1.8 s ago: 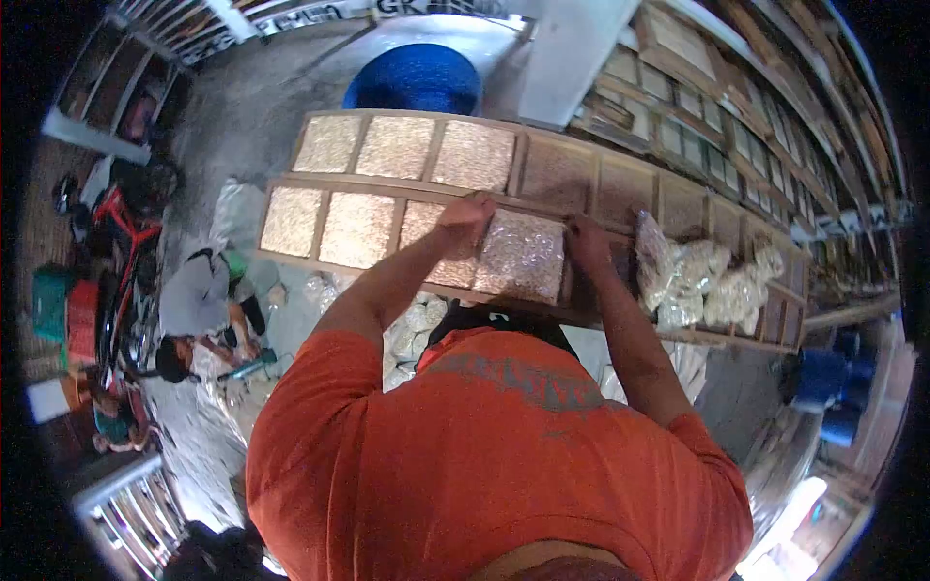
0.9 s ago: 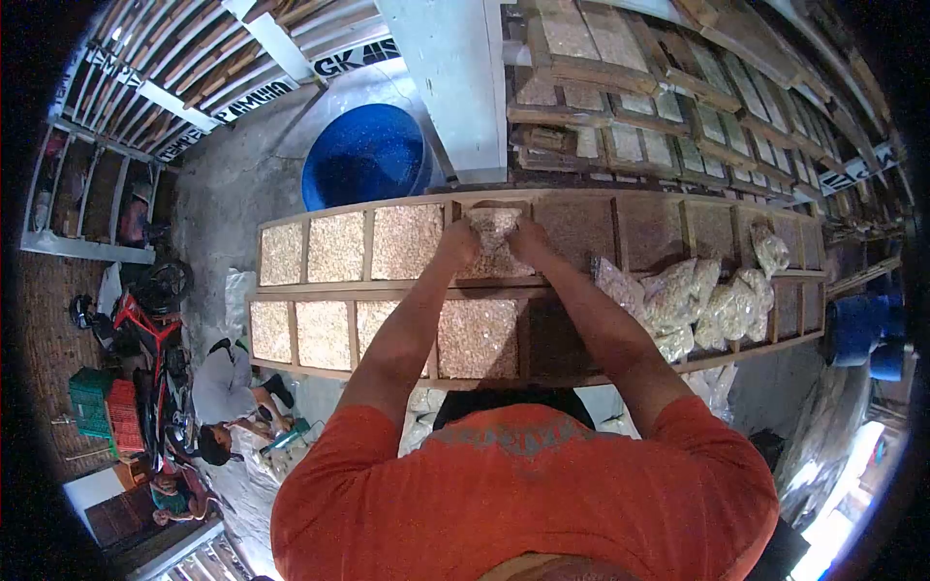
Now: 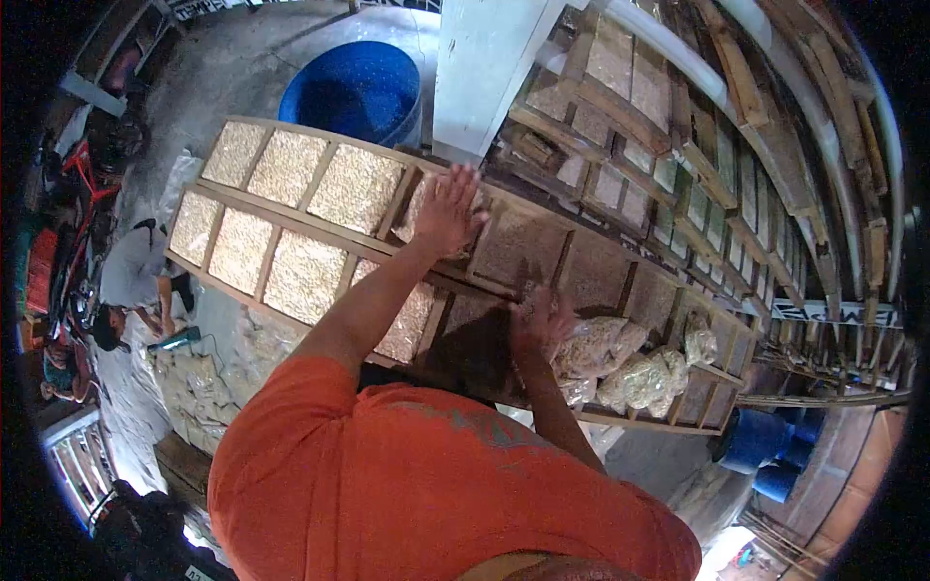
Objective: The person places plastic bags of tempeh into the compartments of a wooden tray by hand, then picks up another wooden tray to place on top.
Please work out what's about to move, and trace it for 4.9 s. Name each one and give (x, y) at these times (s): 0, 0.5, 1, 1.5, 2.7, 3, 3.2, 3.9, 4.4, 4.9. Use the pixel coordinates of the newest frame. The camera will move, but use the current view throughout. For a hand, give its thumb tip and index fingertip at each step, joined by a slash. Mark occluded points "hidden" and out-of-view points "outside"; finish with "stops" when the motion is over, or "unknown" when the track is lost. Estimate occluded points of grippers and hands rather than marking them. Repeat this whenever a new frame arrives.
clear plastic bag of tempeh: (541, 327) (545, 344) (522, 358) (407, 325) (393, 309) (396, 303) (401, 306) (481, 336) (485, 342) (474, 342)
left hand: (480, 208)/(471, 168) (475, 217)/(471, 181) (426, 323)/(414, 260) (359, 316)/(375, 287) (351, 270)/(349, 245) (359, 261)/(367, 243) (383, 296)/(377, 269) (458, 330)/(460, 300) (472, 351)/(469, 319) (514, 357)/(510, 318)
right hand: (512, 302)/(546, 281) (531, 335)/(568, 316) (509, 341)/(533, 323) (416, 335)/(416, 308) (433, 302)/(444, 278) (439, 286)/(442, 266) (410, 312)/(426, 301) (498, 361)/(511, 345) (515, 377)/(518, 361) (539, 395)/(554, 370)

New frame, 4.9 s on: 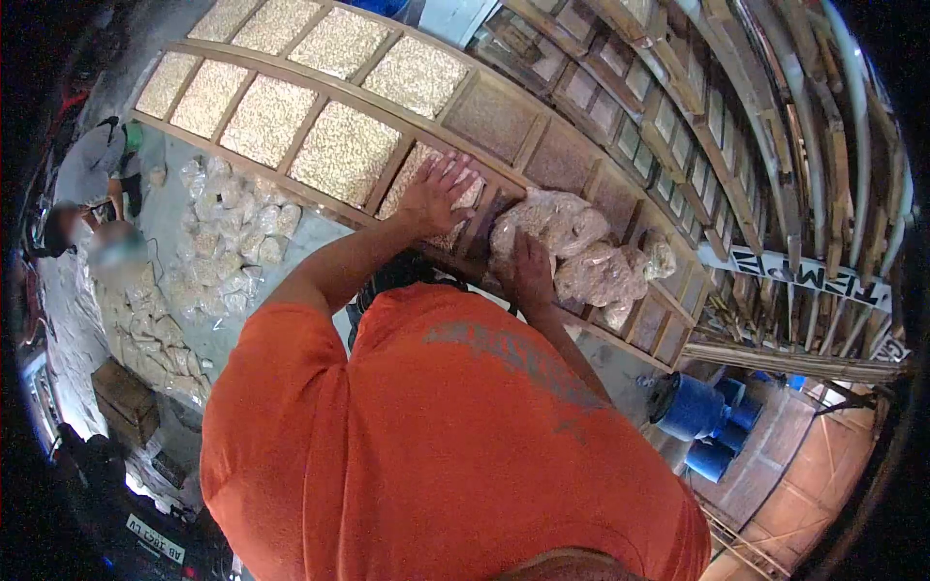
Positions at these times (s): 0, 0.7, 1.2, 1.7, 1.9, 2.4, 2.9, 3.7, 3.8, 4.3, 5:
clear plastic bag of tempeh: (523, 237) (513, 185) (444, 180) (449, 154) (446, 172) (438, 187) (439, 187) (500, 115) (509, 110) (520, 104) (509, 109)
clear plastic bag of tempeh: hidden hidden hidden hidden hidden hidden (546, 207) (546, 207) (546, 207) (546, 207) (572, 226)
clear plastic bag of tempeh: hidden hidden hidden hidden hidden hidden (577, 234) (577, 234) (577, 234) (577, 234) (613, 205)
left hand: (474, 207)/(475, 166) (480, 216)/(492, 182) (412, 157)/(395, 128) (430, 160)/(441, 154) (396, 126)/(434, 136) (423, 161)/(424, 140) (420, 169)/(420, 149) (497, 97)/(494, 85) (482, 99)/(489, 80) (506, 99)/(513, 65) (538, 121)/(540, 89)
right hand: (498, 258)/(516, 230) (517, 207)/(530, 174) (457, 196)/(454, 183) (476, 165)/(463, 158) (473, 154)/(476, 141) (488, 172)/(489, 155) (471, 184)/(484, 178) (517, 125)/(527, 120) (529, 133)/(541, 120) (529, 202)/(541, 170) (583, 225)/(588, 196)

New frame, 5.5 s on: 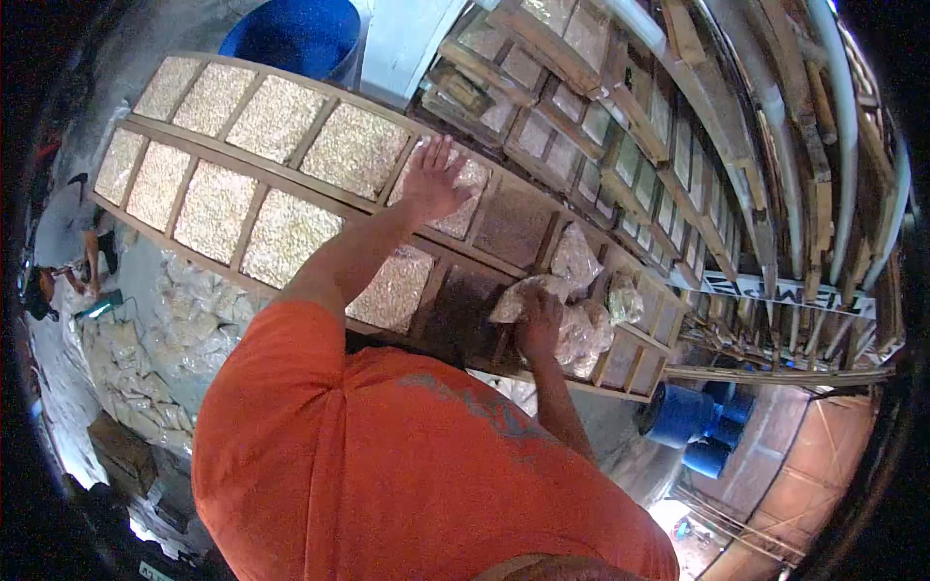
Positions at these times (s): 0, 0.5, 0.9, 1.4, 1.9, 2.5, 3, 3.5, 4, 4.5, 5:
clear plastic bag of tempeh: (523, 299) (523, 299) (523, 299) (525, 293) (432, 284) (405, 278) (405, 279) (394, 280) (466, 270) (465, 306) (484, 319)
left hand: (475, 187)/(467, 150) (487, 191)/(480, 154) (481, 188)/(478, 151) (437, 239)/(425, 187) (404, 287)/(395, 242) (361, 285)/(384, 264) (382, 267)/(371, 232) (362, 238)/(373, 223) (461, 282)/(452, 249) (442, 325)/(454, 296) (510, 320)/(509, 287)
right hand: (520, 317)/(522, 290) (529, 336)/(548, 312) (530, 330)/(548, 308) (520, 308)/(532, 294) (457, 294)/(446, 275) (418, 298)/(410, 279) (431, 275)/(423, 262) (449, 261)/(455, 246) (484, 293)/(492, 274) (503, 350)/(510, 334) (543, 339)/(582, 322)

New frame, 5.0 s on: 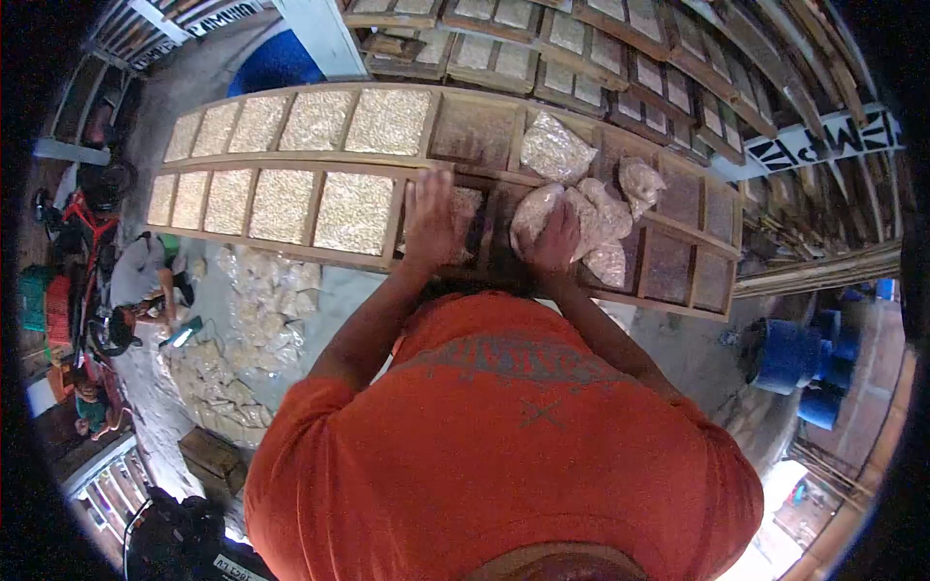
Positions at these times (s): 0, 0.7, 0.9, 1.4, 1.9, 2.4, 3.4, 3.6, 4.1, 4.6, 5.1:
clear plastic bag of tempeh: (543, 222) (523, 212) (467, 189) (439, 223) (445, 222) (453, 192) (475, 131) stops
clear plastic bag of tempeh: hidden hidden hidden (558, 218) (558, 218) (558, 218) (558, 218) (558, 218) (558, 218) (552, 215) (480, 192)
clear plastic bag of tempeh: hidden hidden hidden (602, 206) (602, 206) (602, 206) (602, 206) (602, 206) (631, 191) stops
left hand: (460, 208)/(443, 172) (467, 229)/(447, 191) (447, 207)/(443, 175) (408, 205)/(417, 211) (394, 182)/(410, 165) (447, 167)/(440, 148) (456, 126)/(452, 101) (500, 103)/(485, 71) (513, 121)/(507, 95) (493, 200)/(484, 159) (458, 183)/(471, 169)
right hand: (515, 226)/(552, 195) (508, 201)/(516, 189) (475, 193)/(468, 183) (446, 192)/(448, 189) (485, 181)/(475, 171) (465, 176)/(478, 167) (510, 149)/(512, 128) (531, 189)/(546, 163) (622, 221)/(636, 205) (559, 215)/(564, 197) (483, 207)/(488, 199)

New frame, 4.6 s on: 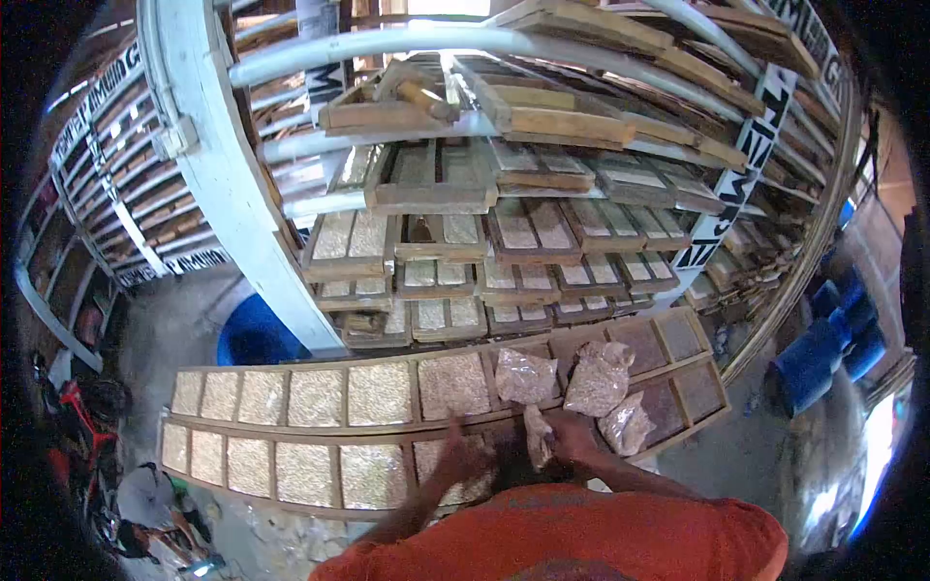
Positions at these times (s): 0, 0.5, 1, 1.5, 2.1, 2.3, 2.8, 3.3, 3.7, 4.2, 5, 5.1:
clear plastic bag of tempeh: (539, 436) (475, 439) (459, 464) (454, 466) (449, 457) (492, 433) (535, 451) (542, 452) (529, 448) (533, 461) hidden hidden
clear plastic bag of tempeh: (525, 375) (525, 375) (525, 375) (525, 375) (525, 375) (525, 375) (525, 375) (525, 375) (525, 375) (516, 381) (528, 444) (525, 447)
clear plastic bag of tempeh: (596, 383) (596, 383) (596, 383) (596, 383) (596, 383) (596, 383) (596, 383) (590, 378) (627, 342) (633, 345) (643, 348) (643, 348)
left hand: (488, 441)/(469, 410) (458, 445)/(463, 429) (421, 459)/(449, 450) (402, 459)/(402, 437) (450, 459)/(440, 448) (498, 438)/(486, 427) (517, 464)/(505, 446) (550, 440)/(530, 418) (562, 447)/(545, 426) (535, 461)/(508, 437) (521, 432)/(509, 421) (513, 437)/(498, 426)
right hand: (545, 434)/(543, 418) (482, 448)/(483, 438) (462, 455)/(467, 427) (482, 431)/(474, 423) (466, 456)/(476, 441) (491, 444)/(496, 433) (571, 454)/(568, 439) (590, 402)/(588, 380) (633, 349)/(624, 332) (523, 382)/(511, 368) (541, 419)/(528, 428) (541, 431)/(535, 430)

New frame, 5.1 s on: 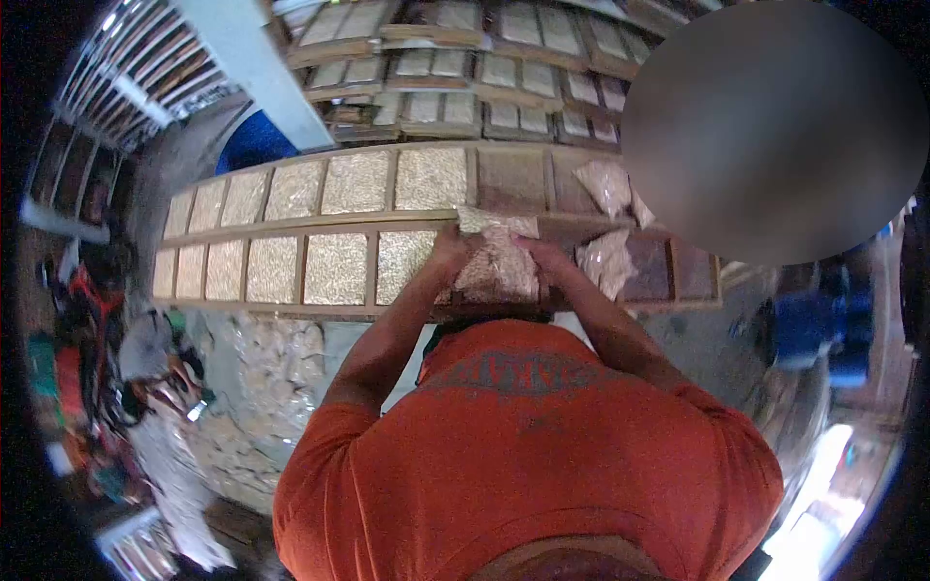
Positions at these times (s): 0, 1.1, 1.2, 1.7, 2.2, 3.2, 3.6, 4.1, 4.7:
clear plastic bag of tempeh: (496, 256) (492, 262) (497, 259) (504, 264) (510, 231) (505, 181) (514, 173) (511, 178) hidden
clear plastic bag of tempeh: (604, 263) (604, 263) (604, 263) (604, 263) (604, 263) (604, 263) (607, 262) (611, 252) (559, 231)
left hand: (481, 235)/(469, 223) (460, 231)/(464, 220) (460, 241)/(464, 234) (469, 220)/(475, 206) (510, 212)/(501, 195) (488, 185)/(480, 159) (552, 163)/(534, 133) (549, 167)/(538, 144) (546, 226)/(532, 207)
right hand: (513, 237)/(508, 236) (534, 293)/(537, 280) (546, 269)/(548, 260) (543, 238)/(539, 229) (528, 215)/(532, 203) (540, 200)/(540, 190) (597, 263)/(594, 252) (596, 259)/(598, 244) (576, 238)/(563, 229)

